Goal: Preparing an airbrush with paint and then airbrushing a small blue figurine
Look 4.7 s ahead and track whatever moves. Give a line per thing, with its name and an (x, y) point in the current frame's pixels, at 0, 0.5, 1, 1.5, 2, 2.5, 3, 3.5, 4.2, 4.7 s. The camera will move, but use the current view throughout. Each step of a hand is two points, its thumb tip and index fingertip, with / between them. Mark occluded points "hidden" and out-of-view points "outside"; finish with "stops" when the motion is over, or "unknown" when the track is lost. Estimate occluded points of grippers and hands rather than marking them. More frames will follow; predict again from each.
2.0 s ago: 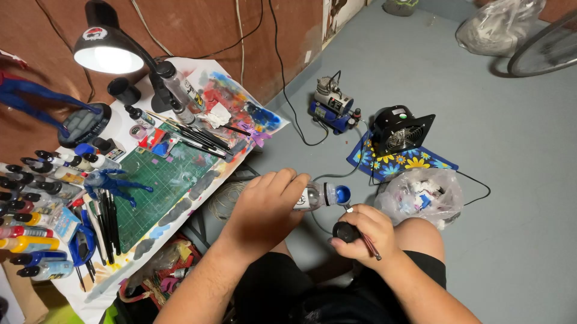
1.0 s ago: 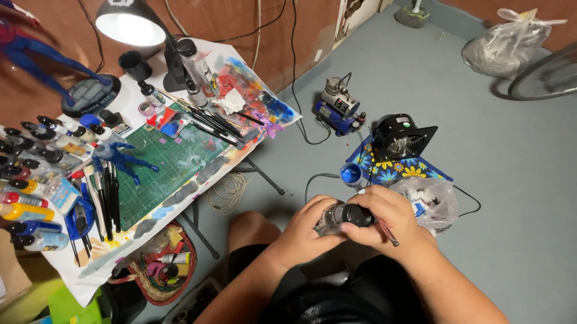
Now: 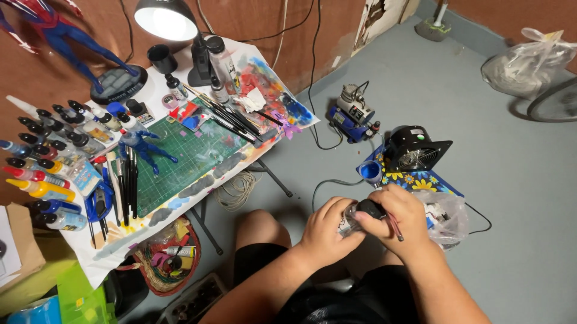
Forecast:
clear plastic bottle: (351, 222) (334, 196) (279, 93) (254, 79) stops
black bottle cap: (370, 210) (345, 184) (279, 74) (251, 61) stops
airbrush with blue paint cup: (380, 196) (381, 187) (390, 221) (391, 226) (388, 228) (387, 222) (372, 221) stops
left hand: (363, 228)/(355, 204) (343, 201)/(331, 176) (292, 99)/(277, 80) (268, 83)/(250, 73) (270, 101)/(245, 81) (268, 233)/(271, 229) (278, 242)/(275, 226) (277, 239)/(276, 224) (277, 238)/(275, 224) (281, 197)/(281, 191)
right hand: (356, 212)/(368, 203) (363, 196)/(366, 192) (383, 228)/(374, 224) (389, 235)/(377, 233) (386, 235)/(377, 236) (383, 232)/(374, 229) (369, 229)/(362, 229) (368, 235)/(360, 233) (371, 234)/(360, 236) (365, 233)/(358, 231)

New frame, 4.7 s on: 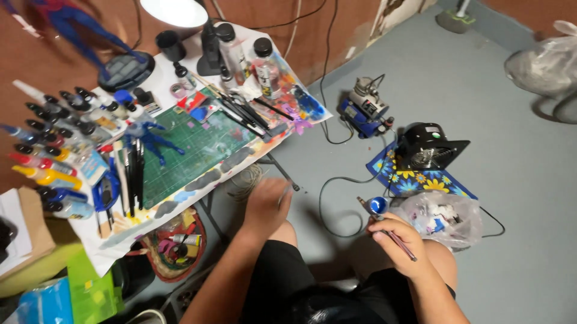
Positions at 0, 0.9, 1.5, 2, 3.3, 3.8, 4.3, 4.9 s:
airbrush with blue paint cup: (383, 225) (493, 231) (460, 233) (451, 222) (446, 219) (445, 220) (445, 221) (460, 236)
left hand: (290, 191)/(291, 185) (275, 181)/(271, 173) (290, 253)/(292, 245) (290, 251)/(293, 247) (280, 249)/(283, 249) (283, 248)/(285, 247) (316, 233)/(318, 229) (476, 261)/(476, 260)
right hand: (376, 234)/(369, 231) (487, 232)/(482, 227) (456, 236)/(463, 231) (447, 224)/(452, 219) (441, 221)/(447, 219) (441, 222)/(447, 217) (441, 223)/(447, 219) (455, 250)/(457, 239)

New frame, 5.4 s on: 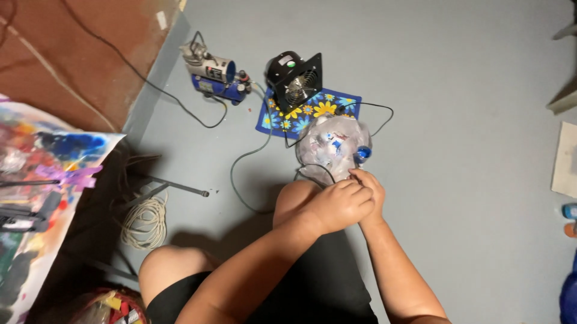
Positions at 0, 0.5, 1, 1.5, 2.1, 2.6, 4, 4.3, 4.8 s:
airbrush with blue paint cup: (359, 163) (363, 162) (363, 162) (362, 162) (357, 164) (351, 168) (339, 151) stops
left hand: (370, 197)/(364, 202) (372, 201)/(364, 208) (369, 203)/(365, 210) (373, 213)/(368, 208) (369, 207)/(360, 209) (309, 217)/(304, 204) (184, 276)/(190, 274) stops
right hand: (350, 181)/(351, 171) (356, 182)/(354, 173) (359, 181)/(354, 174) (358, 180)/(352, 173) (353, 183)/(349, 174) (347, 171)/(344, 168) (338, 155)/(341, 151) stops

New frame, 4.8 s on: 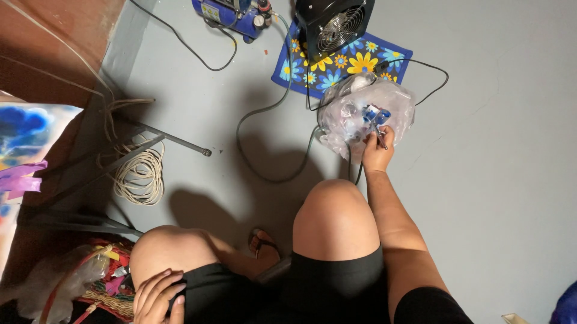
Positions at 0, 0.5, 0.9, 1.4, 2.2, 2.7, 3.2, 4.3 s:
airbrush with blue paint cup: (378, 129) (376, 127) (375, 127) (373, 133) (376, 138) (376, 138) (377, 130) (393, 164)
left hand: (179, 292)/(187, 285) (178, 293)/(187, 286) (179, 293)/(188, 287) (178, 294)/(187, 287) (179, 293)/(186, 286) (179, 293)/(187, 284) (178, 293)/(187, 285) (354, 137)/(354, 130)
right hand: (375, 134)/(380, 129) (372, 130)/(379, 126) (371, 131)/(377, 127) (370, 137)/(375, 133) (371, 142)/(377, 138) (372, 142)/(378, 138) (373, 134)/(378, 130) (387, 163)/(389, 158)

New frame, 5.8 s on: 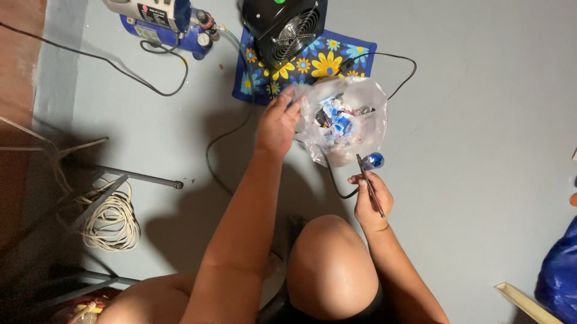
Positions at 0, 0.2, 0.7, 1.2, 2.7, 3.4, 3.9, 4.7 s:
airbrush with blue paint cup: (369, 180) (363, 165) (340, 130) (343, 130) (338, 135) (340, 136) (341, 129) (348, 109)
left hand: (282, 96)/(291, 86) (285, 104)/(292, 93) (296, 125)/(292, 107) (173, 309)/(170, 280) outside outside outside outside
right hand: (363, 179)/(365, 172) (357, 167)/(362, 159) (337, 133)/(343, 127) (338, 137)/(344, 129) (334, 143)/(338, 136) (337, 141)/(340, 137) (338, 135)/(335, 138) (357, 109)/(356, 106)

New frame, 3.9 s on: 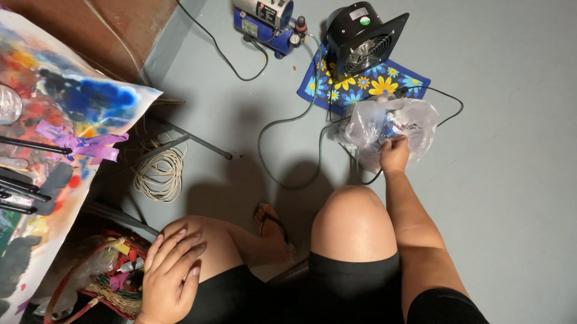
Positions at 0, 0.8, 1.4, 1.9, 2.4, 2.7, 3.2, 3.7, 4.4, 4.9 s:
airbrush with blue paint cup: (393, 137) (401, 123) (404, 138) (395, 143) (392, 145) (390, 144) (390, 146) (387, 147) (392, 147) (396, 147)
left hand: (194, 264)/(206, 249) (196, 262)/(208, 245) (195, 266)/(207, 250) (198, 264)/(208, 249) (198, 266)/(210, 250) (197, 266)/(209, 251) (199, 264)/(211, 250) (198, 265)/(210, 250) (194, 285)/(195, 271) outside
right hand: (390, 141)/(385, 144) (409, 125)/(410, 122) (403, 141)/(404, 143) (391, 150)/(393, 141) (387, 149)/(391, 146) (385, 149)/(389, 145) (386, 151)/(389, 147) (382, 152)/(386, 148) (391, 147)/(395, 143) (389, 156)/(389, 144)

